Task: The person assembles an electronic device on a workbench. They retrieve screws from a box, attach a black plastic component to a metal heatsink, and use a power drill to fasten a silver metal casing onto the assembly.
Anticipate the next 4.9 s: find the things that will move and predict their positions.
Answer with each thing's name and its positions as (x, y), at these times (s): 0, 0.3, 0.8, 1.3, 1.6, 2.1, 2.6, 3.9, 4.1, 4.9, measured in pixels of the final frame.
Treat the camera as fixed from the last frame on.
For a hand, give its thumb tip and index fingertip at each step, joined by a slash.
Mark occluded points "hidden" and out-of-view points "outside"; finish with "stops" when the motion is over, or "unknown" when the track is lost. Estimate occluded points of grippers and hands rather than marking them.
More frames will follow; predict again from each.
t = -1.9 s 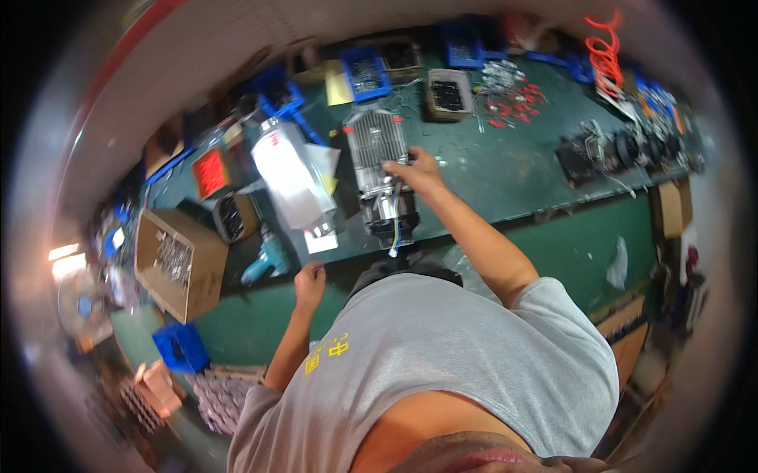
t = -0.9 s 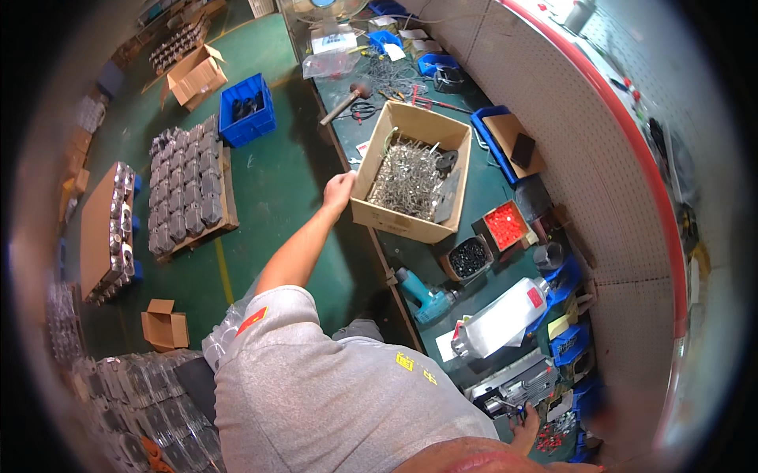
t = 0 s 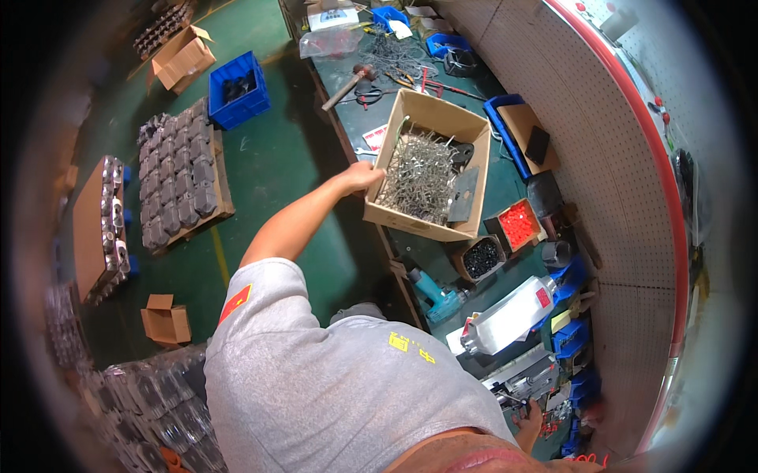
silver open-end wrench: hidden hidden hidden hidden hidden hidden (311, 151) (512, 403) stops
finned metal heatsink assembly: (525, 381) (518, 386) (513, 392) (513, 388) (514, 387) (514, 386) (517, 380) stops
left hand: (381, 170)/(378, 177) (354, 155)/(358, 147) unknown
right hand: (533, 401)/(532, 401) (529, 405)/(527, 404) (522, 406)/(522, 409) (522, 403)/(523, 406) (523, 402)/(523, 405) (524, 399)/(524, 403) (524, 394)/(524, 393) (519, 389)/(522, 387) stops

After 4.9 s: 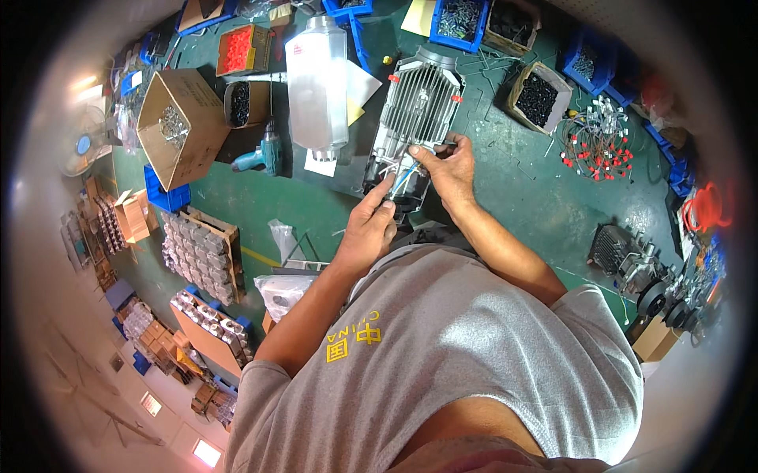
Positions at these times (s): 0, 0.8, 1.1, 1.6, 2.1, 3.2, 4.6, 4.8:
silver open-end wrench: (398, 177) (399, 176) (399, 175) (398, 173) (397, 175) (411, 176) (404, 147) (415, 126)
left hand: (392, 207)/(395, 181) (398, 206)/(396, 179) (398, 205)/(396, 177) (397, 205)/(396, 177) (393, 203)/(392, 176) (415, 197)/(412, 173) (407, 172)/(407, 148) (409, 162)/(406, 133)

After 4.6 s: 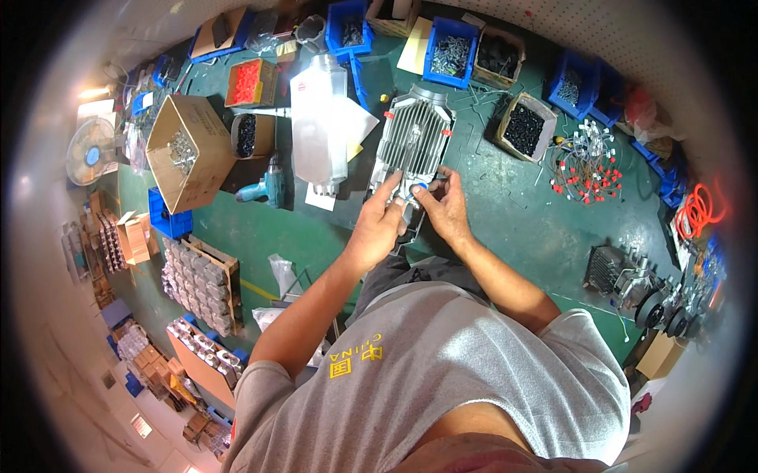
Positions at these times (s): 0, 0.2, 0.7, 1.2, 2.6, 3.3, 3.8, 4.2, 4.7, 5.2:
silver open-end wrench: (399, 180) (409, 160) (398, 135) hidden (489, 197) (503, 246) stops
left hand: (401, 204)/(401, 181) (404, 194)/(401, 166) (379, 154)/(391, 134) (379, 119)/(386, 116) (450, 205)/(452, 193) (358, 224)/(365, 219) (430, 290)/(435, 287) (431, 303)/(431, 300) (341, 249)/(340, 245) (369, 294)/(368, 293)
right hand: (416, 189)/(436, 171) (416, 189)/(437, 170) (416, 189)/(437, 170) (417, 188)/(440, 170) (483, 216)/(485, 214) (481, 295)/(478, 289) (365, 333)/(364, 333) (395, 354)/(396, 353) (443, 369)/(448, 367) (445, 367)/(449, 367)

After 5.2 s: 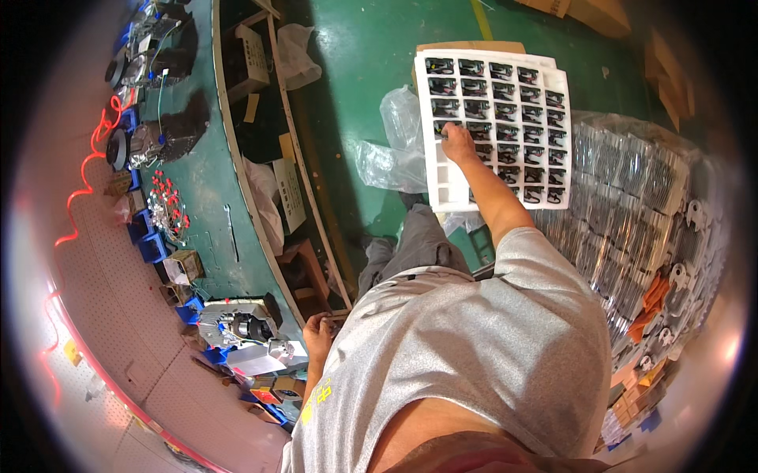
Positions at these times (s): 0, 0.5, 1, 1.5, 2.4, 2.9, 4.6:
black controller module with wires: (443, 128) (443, 128) (443, 129) (302, 228) (233, 346) (241, 371) (230, 387)
left hand: (324, 316)/(328, 314) (328, 317)/(331, 315) (331, 312)/(333, 309) (316, 228)/(304, 204) (247, 328)/(227, 323) (249, 345)/(238, 347) (255, 393)/(243, 392)
right hand: (446, 139)/(445, 131) (433, 143)/(447, 136) (437, 141)/(452, 143) (332, 200)/(348, 209) (238, 306)/(240, 304) (241, 354)/(229, 345) (221, 370)/(228, 371)

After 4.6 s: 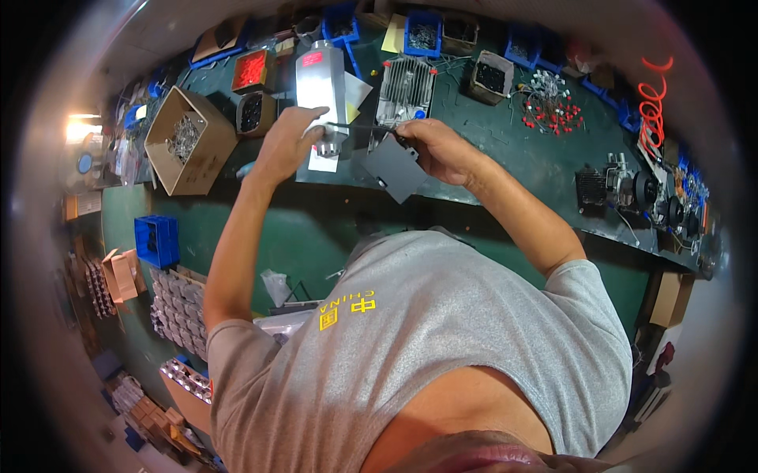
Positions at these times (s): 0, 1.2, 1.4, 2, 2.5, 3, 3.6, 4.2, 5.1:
black controller module with wires: (394, 167) (342, 144) (354, 150) (364, 179) (357, 185) (363, 197) (373, 167) (380, 161) (390, 180)
left hand: (319, 136)/(324, 112) (353, 148)/(350, 131) (364, 155)/(361, 141) (345, 162)/(374, 165) (362, 198)/(346, 168) (370, 215)/(364, 181) (378, 185)/(372, 149) (385, 182)/(383, 141) (437, 142)/(445, 127)
right hand: (400, 125)/(395, 139) (391, 149)/(388, 138) (398, 151)/(393, 141) (401, 168)/(396, 157) (397, 195)/(396, 185) (396, 179)/(387, 172) (394, 152)/(395, 157) (397, 151)/(398, 158) (395, 189)/(402, 185)

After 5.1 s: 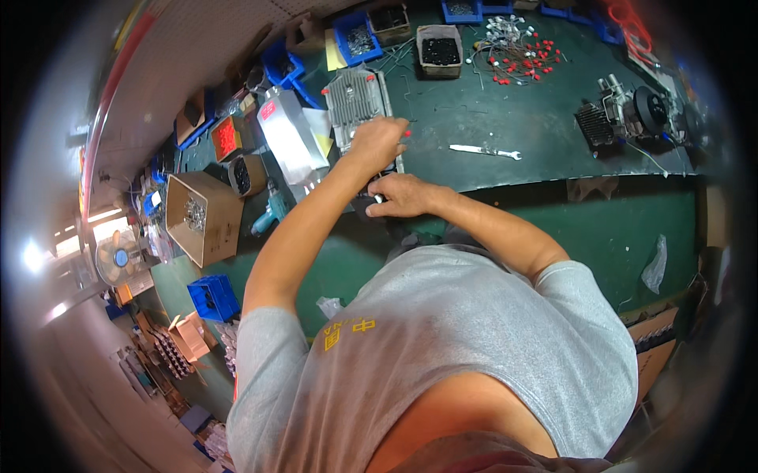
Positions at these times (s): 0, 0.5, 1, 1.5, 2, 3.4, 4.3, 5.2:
black controller module with wires: (367, 203) (378, 195) (431, 149) (429, 156) (425, 158) (419, 154) (407, 157) (371, 189)
left hand: (401, 147)/(403, 128) (412, 120)/(410, 112) (404, 138)/(409, 127) (405, 145)/(413, 135) (399, 146)/(405, 136) (373, 159)/(369, 153) (380, 162)/(378, 157) (362, 189)/(364, 187)
right hand: (373, 212)/(382, 202) (389, 196)/(387, 186) (437, 134)/(427, 144) (438, 142)/(425, 153) (432, 144)/(419, 152) (420, 139)/(415, 152) (411, 144)/(398, 155) (373, 170)/(386, 180)

